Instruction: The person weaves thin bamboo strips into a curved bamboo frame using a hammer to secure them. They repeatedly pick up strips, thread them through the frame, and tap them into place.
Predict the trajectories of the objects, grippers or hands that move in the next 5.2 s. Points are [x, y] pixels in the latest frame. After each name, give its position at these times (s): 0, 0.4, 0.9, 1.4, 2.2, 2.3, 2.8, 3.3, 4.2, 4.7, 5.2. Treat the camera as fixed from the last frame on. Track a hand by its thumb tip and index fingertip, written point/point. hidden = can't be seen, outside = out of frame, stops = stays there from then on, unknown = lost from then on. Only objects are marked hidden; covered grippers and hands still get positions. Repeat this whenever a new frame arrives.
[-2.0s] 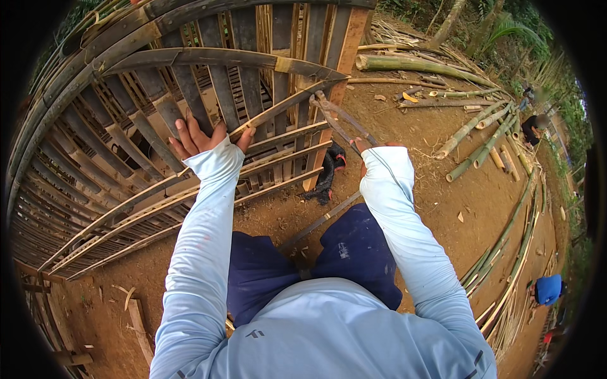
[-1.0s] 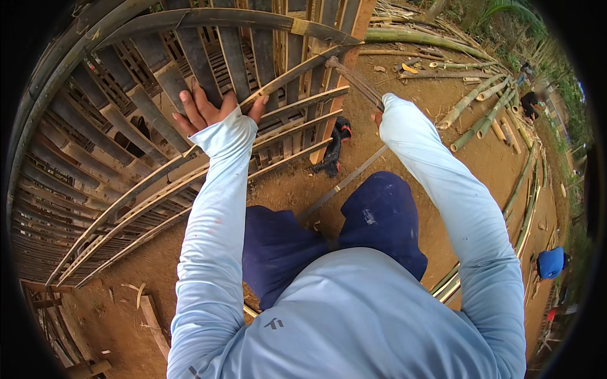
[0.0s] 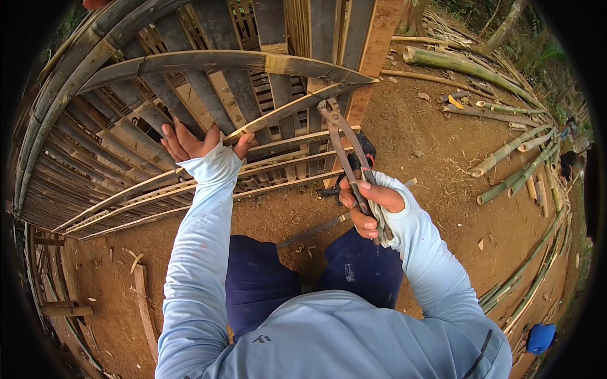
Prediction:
rusty metal pincers: [347, 150] [356, 149] [350, 156] [358, 183] [299, 229] [295, 233] [296, 218] [290, 219] [296, 214] [284, 233] [292, 253]
left hand: [249, 136]/[217, 128] [247, 137]/[216, 128] [245, 136]/[215, 129] [246, 135]/[217, 127] [236, 140]/[209, 122] [226, 144]/[207, 129] [263, 231]/[251, 224] [277, 218]/[282, 212] [245, 213]/[251, 209] [239, 219]/[241, 214] [245, 220]/[249, 216]
right hand: [361, 181]/[342, 184] [362, 179]/[357, 173] [362, 180]/[338, 182] [361, 218]/[355, 211] [313, 234]/[318, 237] [311, 240]/[314, 239] [308, 242]/[308, 236] [302, 246]/[306, 240] [308, 235]/[311, 225] [301, 243]/[303, 234] [351, 120]/[377, 104]

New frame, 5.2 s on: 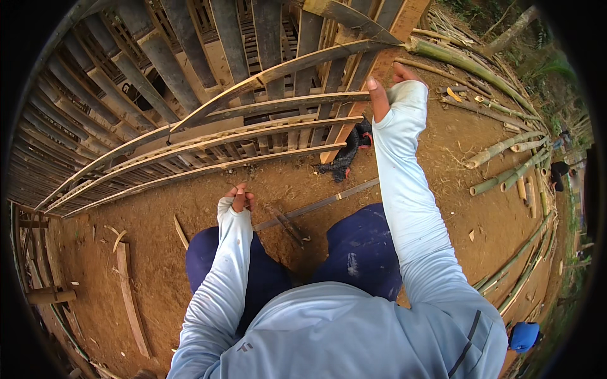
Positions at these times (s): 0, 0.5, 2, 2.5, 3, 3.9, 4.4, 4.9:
rusty metal pincers: [286, 226] [286, 226] [346, 157] [330, 110] [317, 94] [311, 102] [265, 196] hidden
left hand: [239, 189]/[243, 185] [223, 184]/[228, 185] [232, 99]/[207, 87] [230, 96]/[210, 94] [230, 95]/[211, 93] [227, 96]/[207, 93] [227, 97]/[210, 94] [221, 96]/[203, 96]
right hand: [370, 81]/[396, 70] [309, 221]/[309, 207] [316, 173]/[314, 172] [297, 126]/[291, 122] [284, 120]/[280, 120] [279, 112]/[278, 114] [284, 215]/[283, 211] [281, 220]/[280, 215]

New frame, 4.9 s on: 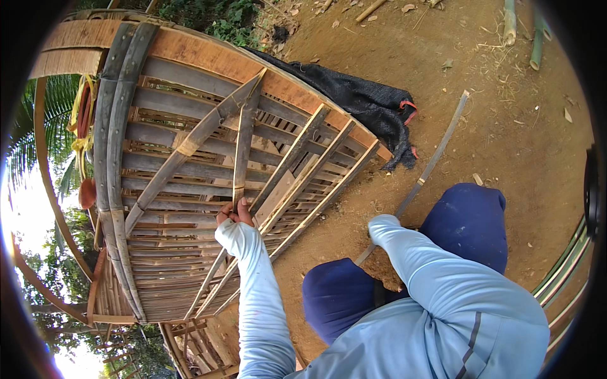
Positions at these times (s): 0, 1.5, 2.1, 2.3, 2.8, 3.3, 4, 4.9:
rusty metal pincers: hidden [315, 141] [299, 127] [266, 140] [290, 136] [270, 152] [284, 136] [329, 38]
left hand: [242, 199]/[234, 206] [242, 200]/[237, 205] [241, 198]/[239, 204] [239, 202]/[237, 206] [241, 201]/[236, 205] [245, 199]/[239, 203] [244, 199]/[236, 202] [259, 228]/[261, 229]
right hand: [380, 236]/[378, 231] [309, 165]/[297, 161] [288, 151]/[276, 149] [266, 166]/[255, 167] [280, 160]/[270, 157] [267, 190]/[257, 186] [279, 158]/[272, 157] [295, 69]/[318, 34]

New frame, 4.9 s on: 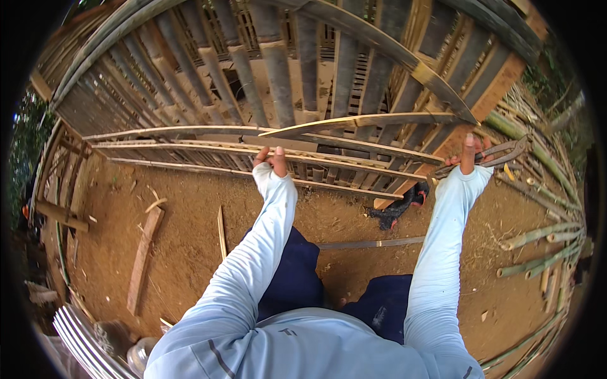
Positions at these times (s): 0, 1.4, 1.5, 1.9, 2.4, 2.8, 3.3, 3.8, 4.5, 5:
rusty metal pincers: [495, 154] [480, 136] [481, 141] [478, 167] [442, 165] [453, 173] [452, 171] [451, 186] [375, 251] [347, 257]
left hand: [278, 148]/[268, 148] [289, 125]/[301, 133] [289, 126]/[299, 136] [278, 126]/[290, 138] [271, 124]/[286, 135] [274, 124]/[287, 135] [272, 125]/[286, 135] [280, 127]/[295, 139] [282, 126]/[294, 136] [278, 126]/[289, 128]
right hand: [471, 137]/[487, 138] [464, 116]/[474, 130] [464, 115]/[471, 131] [458, 156]/[466, 161] [447, 161]/[438, 154] [458, 171]/[447, 161] [458, 166]/[449, 157] [460, 179]/[449, 174] [369, 250]/[373, 251] [354, 265]/[360, 256]

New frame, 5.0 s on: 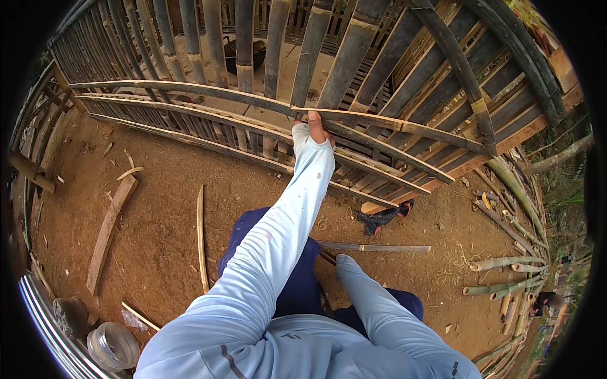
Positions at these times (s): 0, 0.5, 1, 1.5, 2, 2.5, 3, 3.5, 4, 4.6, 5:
rusty metal pincers: [327, 257] [338, 272] [338, 272] hidden hidden hidden hidden hidden hidden hidden hidden
thin tie wire: hidden hidden [335, 218] [341, 218] [336, 228] [326, 242] [336, 205] [336, 203] [314, 209] [316, 228] [312, 221]
left hand: [309, 110]/[309, 115] [302, 153]/[314, 148] [341, 221]/[336, 217] [340, 224]/[337, 217] [331, 226]/[329, 224] [260, 175]/[258, 180] [333, 203]/[331, 206] [328, 194]/[323, 195] [305, 205]/[304, 217] [303, 224]/[314, 231] [292, 213]/[305, 220]
right hand: [335, 266]/[341, 258] [354, 214]/[364, 200] [342, 212]/[340, 209] [349, 216]/[352, 213] [346, 234]/[346, 228] [329, 240]/[328, 238] [345, 205]/[347, 201] [349, 214]/[339, 210] [334, 215]/[326, 208] [332, 236]/[319, 212] [328, 234]/[311, 204]

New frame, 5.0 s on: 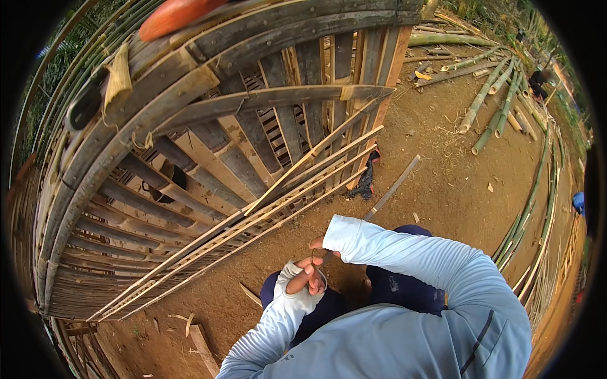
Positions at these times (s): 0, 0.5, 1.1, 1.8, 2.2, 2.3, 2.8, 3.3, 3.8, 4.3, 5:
thin tie wire: [322, 256] [310, 246] [328, 244] [282, 219] [270, 209] [270, 206] [272, 189] [271, 187] hidden hidden hidden
left hand: [308, 266]/[318, 261] [290, 246]/[298, 245] [269, 226]/[296, 226] [255, 199]/[253, 199] [248, 203]/[246, 202] [245, 205]/[243, 204] [248, 199]/[241, 197] [249, 193]/[244, 193] [246, 194]/[247, 195] [246, 192]/[248, 203] [248, 195]/[242, 202]
right hand: [339, 251]/[312, 246] [331, 249]/[324, 247] [334, 245]/[332, 243] [295, 222]/[294, 223] [278, 211]/[277, 213] [282, 206]/[281, 208] [289, 186]/[285, 187] [288, 184]/[282, 185] [287, 186]/[282, 186] [286, 186]/[286, 183] [278, 187]/[280, 185]

